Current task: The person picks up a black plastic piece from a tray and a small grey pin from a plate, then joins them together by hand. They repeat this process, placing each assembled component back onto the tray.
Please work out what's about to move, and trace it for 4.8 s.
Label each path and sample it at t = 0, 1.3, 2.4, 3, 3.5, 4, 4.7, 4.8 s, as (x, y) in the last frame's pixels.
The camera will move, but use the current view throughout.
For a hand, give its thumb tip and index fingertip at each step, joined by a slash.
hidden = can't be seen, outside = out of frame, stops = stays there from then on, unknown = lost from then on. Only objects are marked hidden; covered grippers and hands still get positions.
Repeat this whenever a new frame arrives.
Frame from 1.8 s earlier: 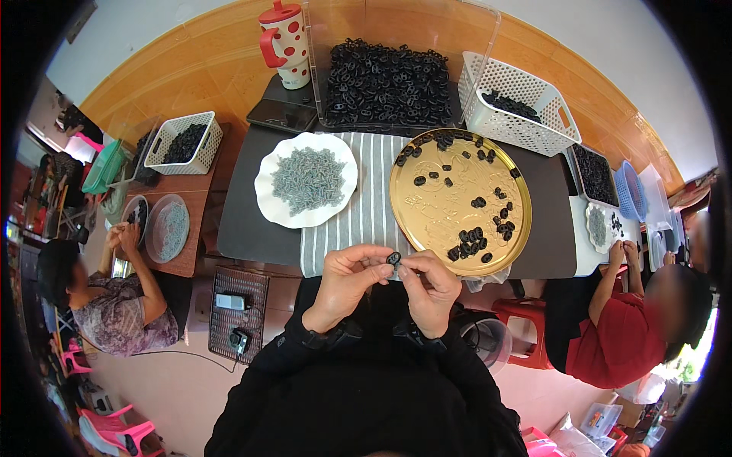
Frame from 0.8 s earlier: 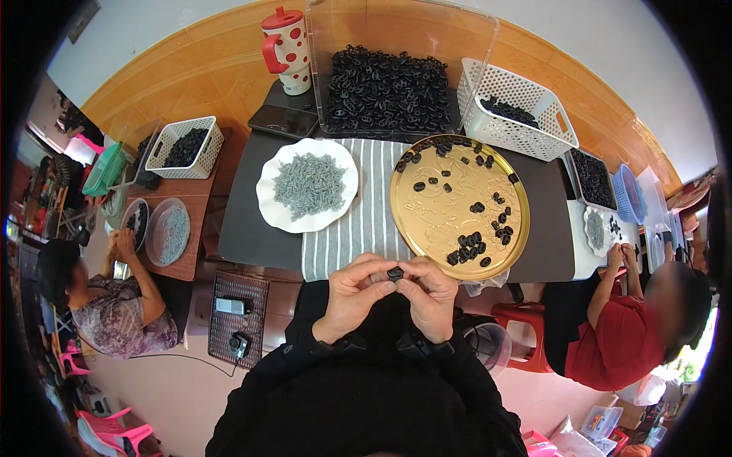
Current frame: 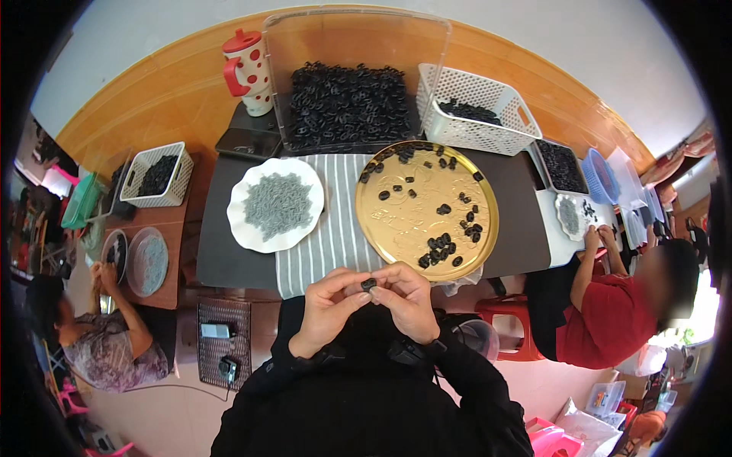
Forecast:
left hand: (367, 296)/(371, 275) (303, 252)/(303, 239) (370, 211)/(374, 205) (369, 245)/(372, 242) (380, 241)/(379, 238) (376, 243)/(379, 241) (401, 261)/(407, 253) (403, 263)/(409, 258)
right hand: (378, 289)/(379, 276) (431, 196)/(428, 191) (452, 228)/(448, 226) (443, 237)/(441, 235) (440, 239)/(435, 239) (431, 247)/(423, 240) (439, 252)/(437, 240) (437, 255)/(436, 244)

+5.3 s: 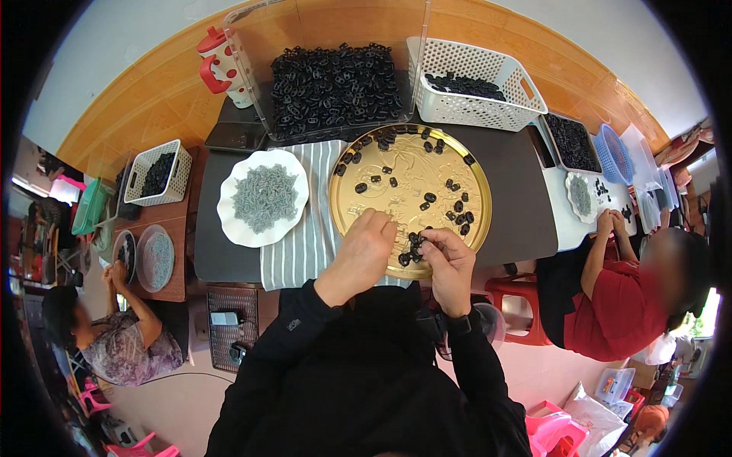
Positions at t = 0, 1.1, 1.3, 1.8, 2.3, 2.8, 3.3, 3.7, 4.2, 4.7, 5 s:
small black plastic insert: (421, 239) (421, 242) (419, 242) (405, 248) (389, 248) (395, 245) (388, 238) (371, 236) (372, 244) (384, 253) (382, 254)
black oval plastic shell: (404, 259) (404, 259) (404, 259) (404, 259) hidden hidden hidden (403, 260) (410, 246) (409, 244) (402, 246)
left hand: (386, 246)/(391, 235) (380, 247)/(383, 242) (384, 249)/(386, 241) (381, 244)/(386, 236) (381, 254)/(384, 243) (388, 257)/(391, 230) (380, 242)/(382, 234) (364, 237)/(365, 231) (366, 243)/(367, 235) (378, 252)/(381, 242) (375, 253)/(379, 242)
right hand: (425, 246)/(422, 235) (425, 248)/(423, 237) (424, 248)/(422, 238) (409, 253)/(408, 241) (396, 253)/(398, 244) (401, 250)/(400, 246) (405, 244)/(404, 237) (410, 266)/(413, 261) (417, 255)/(417, 250) (416, 243)/(407, 232) (411, 245)/(403, 232)

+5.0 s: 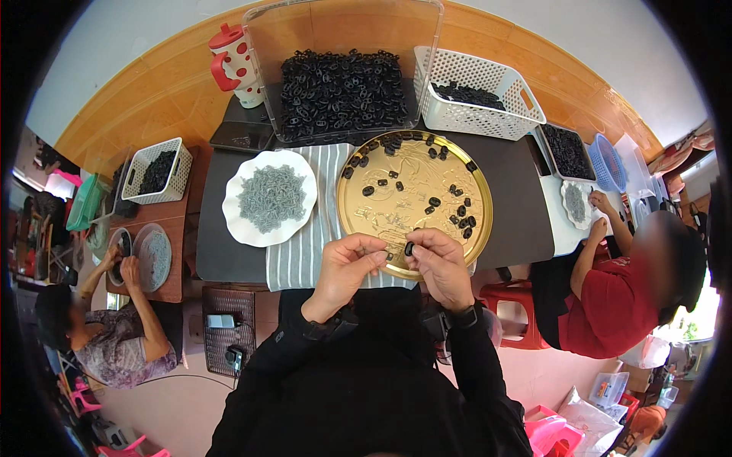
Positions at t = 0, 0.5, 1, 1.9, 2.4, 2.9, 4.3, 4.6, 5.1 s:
black oval plastic shell: (408, 248) (402, 241) (399, 241) (386, 247) (388, 250) (390, 253) (394, 255) hidden hidden
left hand: (382, 254)/(386, 245) (380, 253)/(384, 242) (386, 258)/(390, 236) (382, 256)/(385, 239) (381, 260)/(386, 240) (383, 264)/(388, 242) (379, 264)/(384, 243) (361, 261)/(365, 243) (333, 259)/(336, 249)
right hand: (417, 248)/(409, 235) (410, 248)/(405, 236) (409, 242)/(404, 234) (394, 253)/(393, 244) (388, 265)/(391, 243) (391, 265)/(394, 244) (403, 257)/(398, 248) (465, 115)/(459, 112) (376, 204)/(372, 195)

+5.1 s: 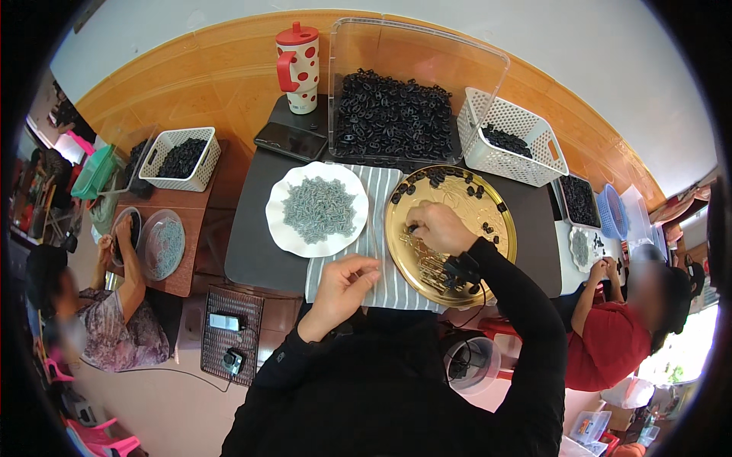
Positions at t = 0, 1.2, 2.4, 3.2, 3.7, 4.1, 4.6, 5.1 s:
small black plastic insert: hidden (467, 235) (452, 273) (438, 289) (435, 288) (444, 271) (430, 272) (429, 274)
left hand: (377, 276)/(380, 267) (320, 228)/(321, 225) (329, 233)/(332, 223) (413, 247)/(413, 243) (419, 241)/(423, 238) (427, 271)/(432, 261) (423, 276)/(427, 266) (422, 277)/(427, 267)
right hand: (416, 230)/(413, 221) (471, 229)/(470, 226) (459, 276)/(458, 271) (442, 292)/(442, 289) (440, 290)/(439, 289) (448, 274)/(448, 269) (436, 274)/(436, 271) (435, 276)/(434, 273)

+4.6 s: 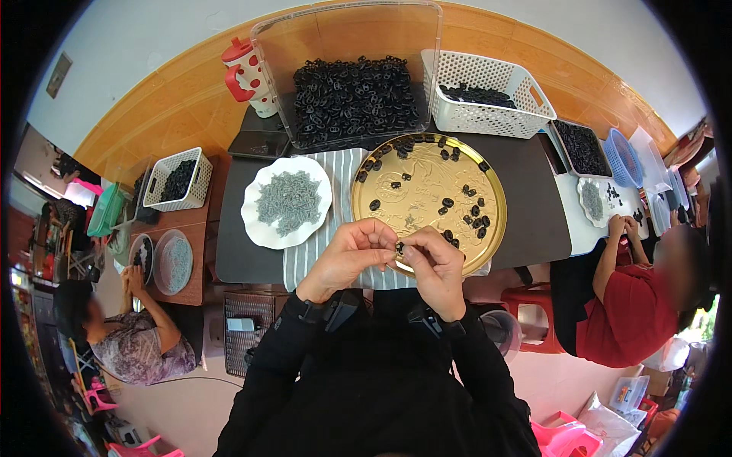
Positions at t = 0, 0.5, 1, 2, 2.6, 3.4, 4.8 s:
black oval plastic shell: hidden hidden hidden (429, 247) (429, 247) (426, 248) (399, 247)
right hand: (407, 248)/(405, 245) (406, 251)/(402, 247) (410, 248)/(408, 242) (408, 276)/(407, 264) (455, 242)/(456, 238) (441, 249)/(443, 243) (412, 250)/(411, 242)

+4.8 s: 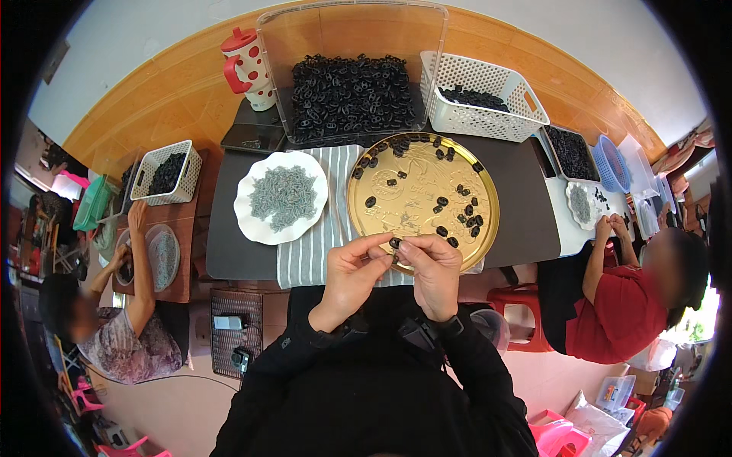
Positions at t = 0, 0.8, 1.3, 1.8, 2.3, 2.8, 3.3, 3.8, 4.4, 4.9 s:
black oval plastic shell: (396, 242) (391, 246) (392, 250) (393, 248) (390, 249) (393, 251) (390, 254) (390, 258) stops
left hand: (388, 259)/(391, 234) (386, 259)/(389, 238) (388, 261)/(391, 243) (387, 261)/(391, 241) (387, 260)/(390, 241) (393, 265)/(394, 240) (394, 264)/(395, 245) (392, 268)/(391, 250) (387, 276)/(388, 260) (392, 276)/(393, 260)
right hand: (407, 246)/(407, 239) (401, 252)/(399, 245) (402, 255)/(399, 248) (403, 255)/(399, 247) (399, 255)/(398, 249) (401, 254)/(399, 249) (401, 257)/(398, 252) (400, 264)/(395, 253) (394, 276)/(393, 259) (397, 271)/(398, 259)

